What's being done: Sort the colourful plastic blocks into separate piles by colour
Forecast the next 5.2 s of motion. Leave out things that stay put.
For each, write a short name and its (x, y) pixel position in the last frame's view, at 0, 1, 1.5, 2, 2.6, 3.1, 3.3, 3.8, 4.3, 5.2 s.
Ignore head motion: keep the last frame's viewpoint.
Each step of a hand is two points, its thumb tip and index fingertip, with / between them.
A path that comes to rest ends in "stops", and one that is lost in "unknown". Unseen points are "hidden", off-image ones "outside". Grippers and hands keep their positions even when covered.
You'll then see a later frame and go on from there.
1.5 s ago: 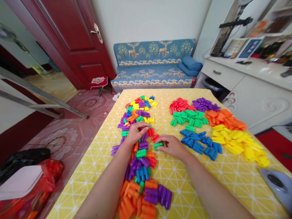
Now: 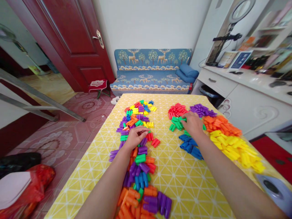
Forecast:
blue block: hidden hidden hidden hidden (130, 117) (128, 118) (131, 115) (151, 145) (192, 137) hidden
left hand: (148, 132)/(150, 132) (143, 126)/(143, 124) (130, 131)/(136, 128) (138, 121)/(140, 119) (122, 109)/(126, 109) (128, 119)/(129, 116) (132, 116)/(131, 118) (149, 142)/(151, 142) (148, 143)/(151, 144) (141, 139)/(142, 133)
right hand: (183, 121)/(182, 119) (151, 147)/(149, 145) (153, 145)/(150, 147) (152, 145)/(150, 147) (153, 145)/(150, 147) (153, 145)/(151, 147) (153, 144)/(151, 141) (150, 149)/(148, 138) (189, 138)/(191, 131) (153, 148)/(148, 138)

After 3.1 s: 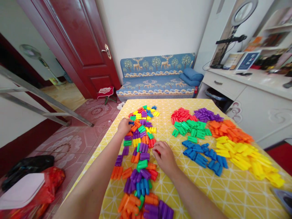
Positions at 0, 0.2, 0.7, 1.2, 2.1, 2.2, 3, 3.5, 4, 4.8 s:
blue block: (131, 123) (133, 121) (152, 151) (195, 143) hidden hidden hidden hidden hidden hidden
purple block: hidden hidden hidden hidden hidden hidden (150, 135) (145, 141) (147, 143) (165, 129)
red block: (158, 150) (158, 150) (158, 150) (158, 150) (158, 150) (158, 150) (156, 153) (153, 156) stops
left hand: (131, 124)/(132, 122) (134, 121)/(133, 123) (150, 147)/(152, 148) (149, 148)/(152, 149) (143, 145)/(144, 138) (145, 148)/(145, 138) (144, 144)/(141, 133) (143, 143)/(143, 136) (143, 144)/(145, 137) (144, 146)/(146, 143)
right hand: (155, 150)/(152, 153) (154, 150)/(152, 147) (151, 155)/(149, 143) (192, 144)/(194, 137) (154, 154)/(150, 143) (152, 150)/(148, 139) (159, 138)/(155, 139) (151, 143)/(150, 140) (148, 146)/(148, 138) (169, 130)/(171, 128)

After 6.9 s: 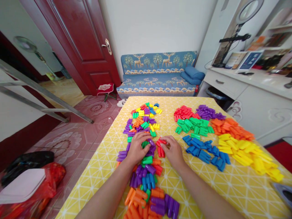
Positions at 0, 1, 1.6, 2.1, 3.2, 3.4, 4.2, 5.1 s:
red block: (161, 143) (188, 110) hidden hidden hidden hidden hidden hidden
green block: (153, 134) (153, 134) (153, 134) (153, 134) (155, 142) (153, 142) (160, 139) (204, 126)
yellow block: hidden hidden hidden hidden (150, 137) (149, 139) (143, 133) (143, 133)
green block: (145, 144) (145, 144) (145, 144) (145, 144) hidden hidden (149, 145) (151, 146)
left hand: (149, 144)/(153, 138) (150, 143)/(153, 139) (149, 143)/(153, 139) (149, 142)/(152, 139) (149, 141)/(147, 131) (148, 141)/(150, 137) (148, 147)/(149, 141) (148, 149)/(152, 142)
right hand: (163, 144)/(160, 140) (187, 109)/(187, 109) (176, 113)/(177, 116) (158, 142)/(154, 135) (155, 142)/(154, 140) (154, 143)/(152, 139) (159, 141)/(159, 134) (203, 128)/(204, 123)

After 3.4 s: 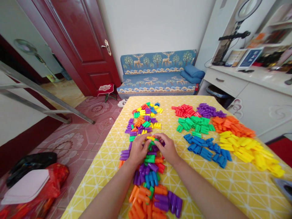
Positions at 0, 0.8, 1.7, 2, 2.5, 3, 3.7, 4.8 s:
green block: (155, 141) (162, 137) (205, 124) hidden hidden hidden hidden hidden
yellow block: (151, 138) (145, 132) stops
purple block: hidden (165, 142) (165, 142) (165, 142) (165, 145) (168, 143) (170, 142) (204, 108)
left hand: (150, 140)/(152, 136) (150, 146)/(151, 140) (150, 148)/(154, 141) (149, 147)/(149, 141) (152, 144)/(152, 138) stops
right hand: (156, 142)/(154, 137) (161, 139)/(160, 133) (204, 126)/(205, 121) (173, 137)/(170, 131) (162, 145)/(160, 140) (168, 140)/(166, 140) (171, 147)/(168, 142) (203, 110)/(203, 105)

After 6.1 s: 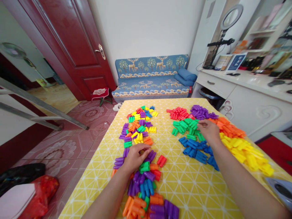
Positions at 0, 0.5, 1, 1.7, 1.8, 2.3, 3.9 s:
orange block: (148, 141) (148, 142) (151, 147) (153, 151) (154, 151) (231, 121) hidden
left hand: (150, 150)/(151, 149) (146, 147)/(149, 143) (148, 152)/(153, 145) (152, 154)/(152, 142) (152, 155)/(153, 142) (147, 148)/(149, 142) (149, 150)/(152, 149)
right hand: (198, 124)/(198, 123) (163, 149)/(158, 143) (157, 159)/(149, 152) (155, 155)/(152, 147) (155, 155)/(153, 147) (225, 122)/(234, 119) (156, 156)/(152, 152)

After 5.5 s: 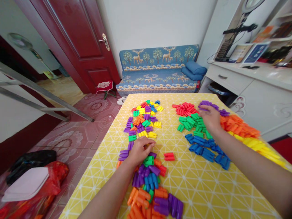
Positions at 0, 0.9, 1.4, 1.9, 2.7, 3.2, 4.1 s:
yellow blocks: (148, 134) (158, 145) (159, 148) (163, 149) stops
purple block: hidden hidden (151, 142) (152, 141) (159, 146) (170, 139) (211, 110)
left hand: (154, 144)/(156, 144) (153, 148)/(160, 142) (154, 149)/(156, 138) (153, 142)/(151, 140) (157, 148)/(156, 140) stops

